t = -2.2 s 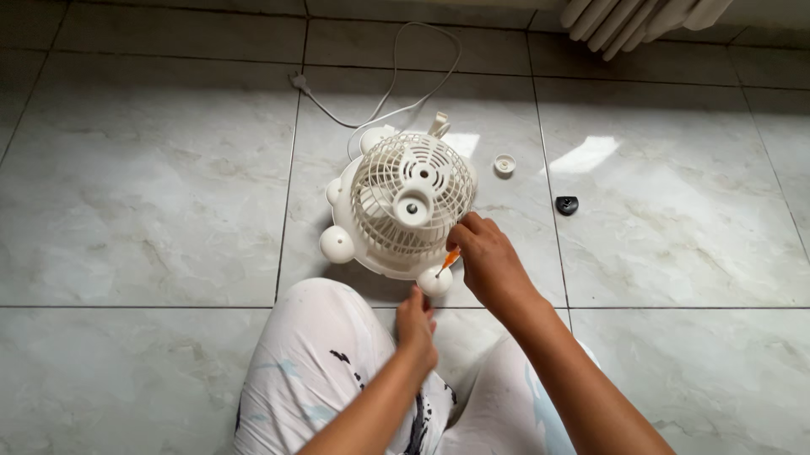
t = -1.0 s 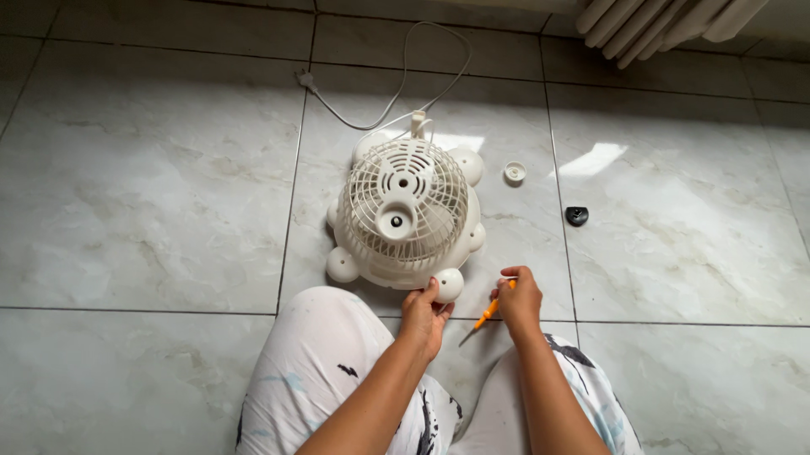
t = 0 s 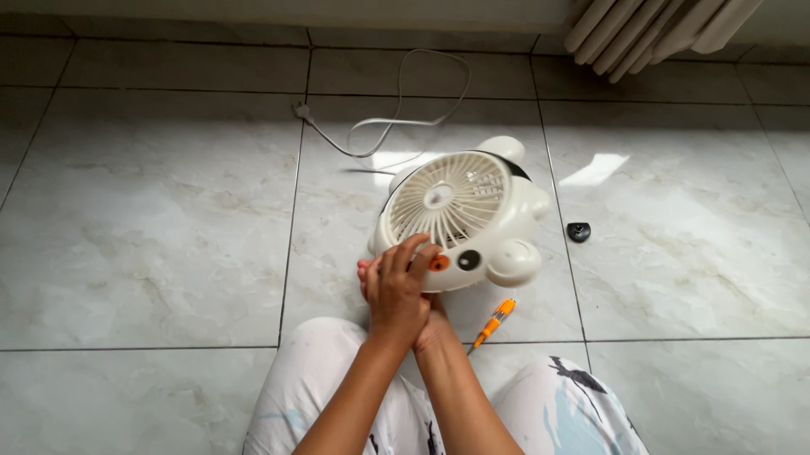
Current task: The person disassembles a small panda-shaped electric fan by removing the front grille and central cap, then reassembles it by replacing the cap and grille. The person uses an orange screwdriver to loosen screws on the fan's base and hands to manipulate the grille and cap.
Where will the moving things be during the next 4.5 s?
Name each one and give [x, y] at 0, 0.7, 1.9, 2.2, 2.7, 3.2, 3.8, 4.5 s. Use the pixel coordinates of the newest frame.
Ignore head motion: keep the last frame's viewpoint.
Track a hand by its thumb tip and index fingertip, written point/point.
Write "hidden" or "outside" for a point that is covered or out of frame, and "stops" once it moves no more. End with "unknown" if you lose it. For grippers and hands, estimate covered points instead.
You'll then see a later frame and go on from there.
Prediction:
white panda-shaped electric fan: [456, 217] [489, 258] [488, 261] [488, 261] [493, 264] [489, 274] [506, 262] [493, 241]
left hand: [419, 284]/[437, 249] [422, 264]/[439, 245] [420, 299]/[424, 308] [413, 295]/[421, 307] [433, 295]/[432, 313] [451, 320]/[485, 284] [492, 299]/[520, 284] [449, 308]/[439, 281]
right hand: [417, 256]/[378, 256] [441, 298]/[428, 289] [430, 308]/[417, 324] [447, 312]/[419, 328] [438, 309]/[429, 317] [502, 289]/[465, 325] [564, 323]/[501, 325] [536, 184]/[546, 195]

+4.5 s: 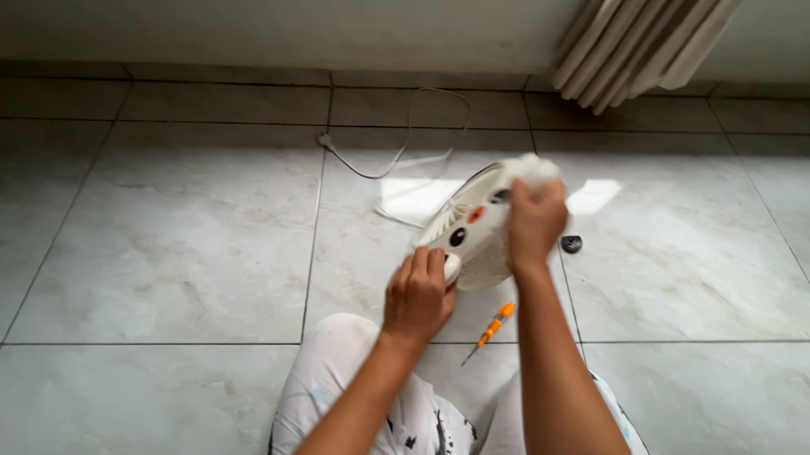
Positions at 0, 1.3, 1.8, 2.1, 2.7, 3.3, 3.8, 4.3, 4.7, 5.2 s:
white panda-shaped electric fan: [485, 225] [424, 236] [426, 236] [426, 235] [424, 239] [427, 234] [426, 234] [428, 235] [432, 235] [435, 234]
orange screwdriver: [491, 330] [491, 330] [491, 330] [491, 330] [493, 317] [459, 255] [457, 256] [453, 262] [461, 279] [461, 280]
left hand: [449, 281]/[441, 256] [461, 300]/[465, 306] [466, 298]/[469, 306] [464, 297]/[469, 302] [458, 305]/[462, 304] [459, 302]/[462, 302] [459, 300]/[462, 299] [461, 302]/[464, 302] stops
right hand: [519, 180]/[528, 189] [468, 283]/[471, 287] [452, 283]/[463, 283] [454, 280]/[462, 278] [493, 307]/[513, 304] [476, 270]/[475, 246] [472, 273]/[471, 251] [460, 279]/[469, 270] [482, 284]/[486, 273] [491, 303]/[494, 297]

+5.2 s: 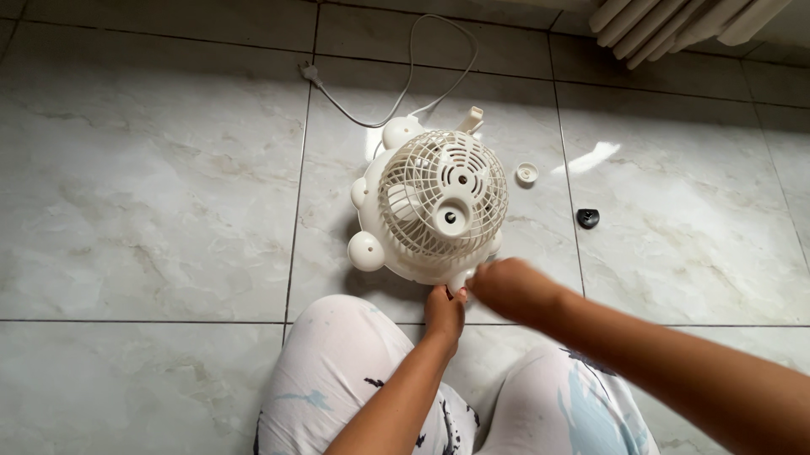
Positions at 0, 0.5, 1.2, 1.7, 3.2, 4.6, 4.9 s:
orange screwdriver: [476, 278] [468, 275] [474, 279] hidden [496, 285] [497, 290] [495, 293]
right hand: [491, 293]/[496, 287] [501, 283]/[497, 274] [489, 276]/[496, 271] [490, 280]/[491, 273] [482, 285]/[491, 272] [476, 289]/[488, 275] [493, 298]/[496, 298]

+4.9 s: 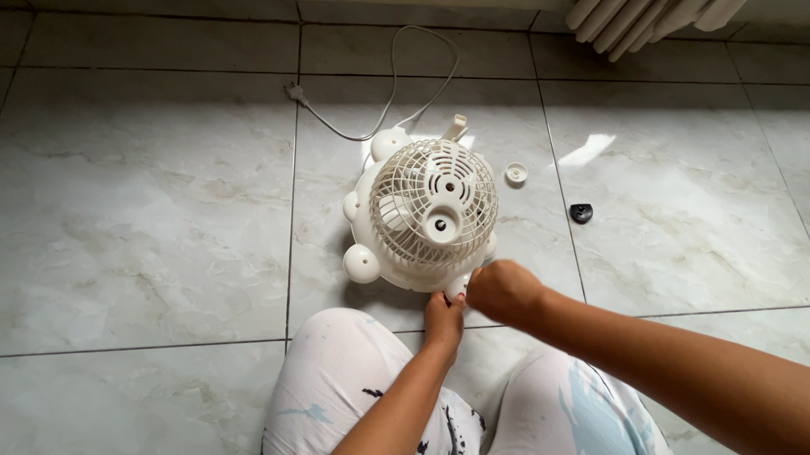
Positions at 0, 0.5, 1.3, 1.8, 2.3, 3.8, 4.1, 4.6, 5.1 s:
white panda-shaped electric fan: [424, 215] [428, 214] [390, 192] [388, 199] [442, 212] stops
orange screwdriver: [478, 285] [478, 283] [529, 169] [456, 211] [621, 219] [579, 187] [574, 190] [597, 192] [505, 255]
small black plastic cover: [581, 212] [581, 212] [581, 212] [581, 212] [581, 212] [570, 198] [568, 198] [577, 206] [577, 206]
left hand: [462, 295]/[455, 287] [461, 293]/[452, 283] [397, 277]/[352, 285] [400, 192]/[353, 170] [501, 206]/[493, 154] [492, 213]/[499, 179] stops
right hand: [492, 296]/[495, 295] [473, 281]/[487, 300] [522, 189]/[512, 164] [456, 231]/[466, 220] [595, 223]/[595, 224] [571, 203]/[580, 207] [570, 201]/[580, 206] [586, 200]/[590, 207] [485, 262]/[484, 263]

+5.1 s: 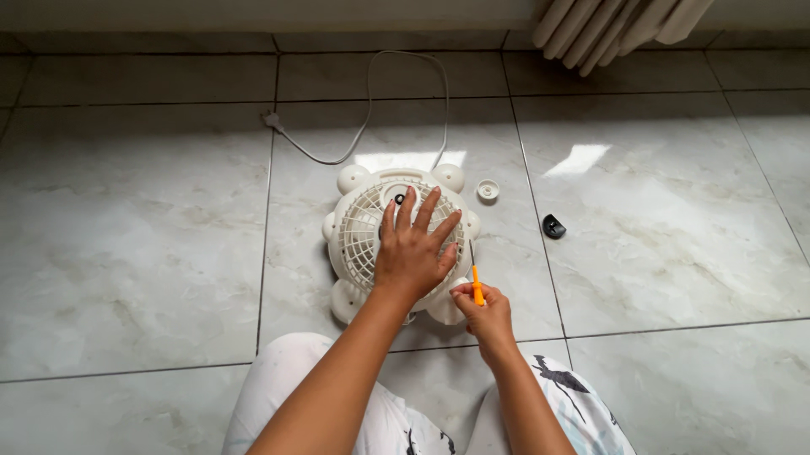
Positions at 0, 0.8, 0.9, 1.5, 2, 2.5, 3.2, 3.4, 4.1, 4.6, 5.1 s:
white panda-shaped electric fan: [400, 243] [406, 253] [408, 251] [414, 248] [419, 248] [422, 247] [422, 244] [410, 250] [415, 240] stops
orange screwdriver: [477, 286] [472, 312] [471, 320] [466, 334] [452, 332] [443, 329] [463, 319] [458, 320] [440, 327] stops
left hand: [454, 248]/[458, 212] [415, 232]/[410, 200] [387, 319]/[356, 299] [440, 329]/[437, 323] [440, 331]/[433, 328] [440, 330]/[432, 323] [443, 345]/[420, 334] [450, 351]/[434, 327] [453, 333]/[437, 304] [441, 316]/[446, 303] [445, 319]/[453, 310]
right hand: [456, 293]/[456, 294] [441, 315]/[452, 326] [438, 323]/[449, 335] [469, 346]/[470, 330] [462, 338]/[455, 331] [467, 338]/[457, 335] [473, 286]/[483, 279] [454, 269]/[468, 269] [446, 317]/[456, 310] [456, 334]/[448, 319] [435, 330]/[438, 319]

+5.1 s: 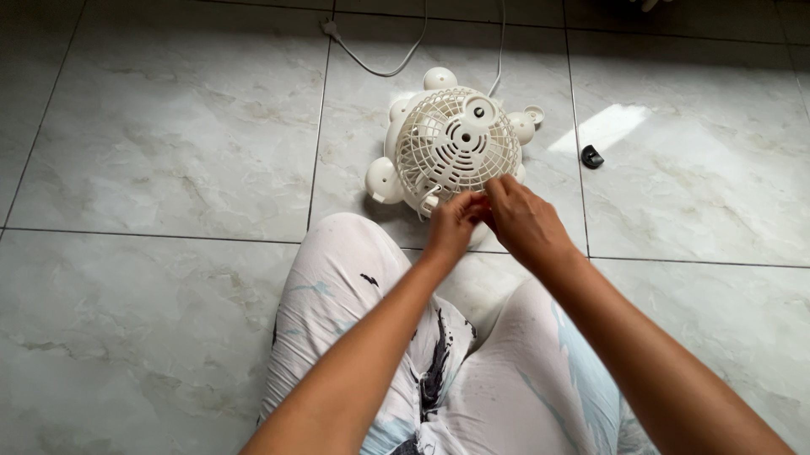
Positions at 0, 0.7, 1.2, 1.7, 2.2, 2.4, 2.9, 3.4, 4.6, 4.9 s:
orange screwdriver: [482, 210] [473, 212] [473, 205] [479, 220] [478, 224] [480, 216] [616, 194] [603, 145] [541, 196] [533, 207]
small black plastic cover: [591, 157] [591, 157] [591, 157] [591, 157] [591, 157] [591, 157] [591, 157] [584, 140] stops
left hand: [483, 213]/[492, 204] [479, 217]/[484, 199] [476, 215]/[481, 203] [489, 225]/[489, 213] [472, 228]/[477, 226] [472, 227]/[483, 221] [481, 223]/[504, 207] [486, 225]/[503, 218] [485, 231]/[499, 226] [469, 217]/[478, 205]
right hand: [480, 209]/[482, 200] [491, 209]/[493, 201] [476, 213]/[493, 212] [497, 215]/[498, 206] [497, 228]/[490, 214] [481, 211]/[490, 203] [620, 151]/[622, 153] [586, 148]/[591, 151] [519, 170]/[525, 171] [507, 178]/[507, 186]

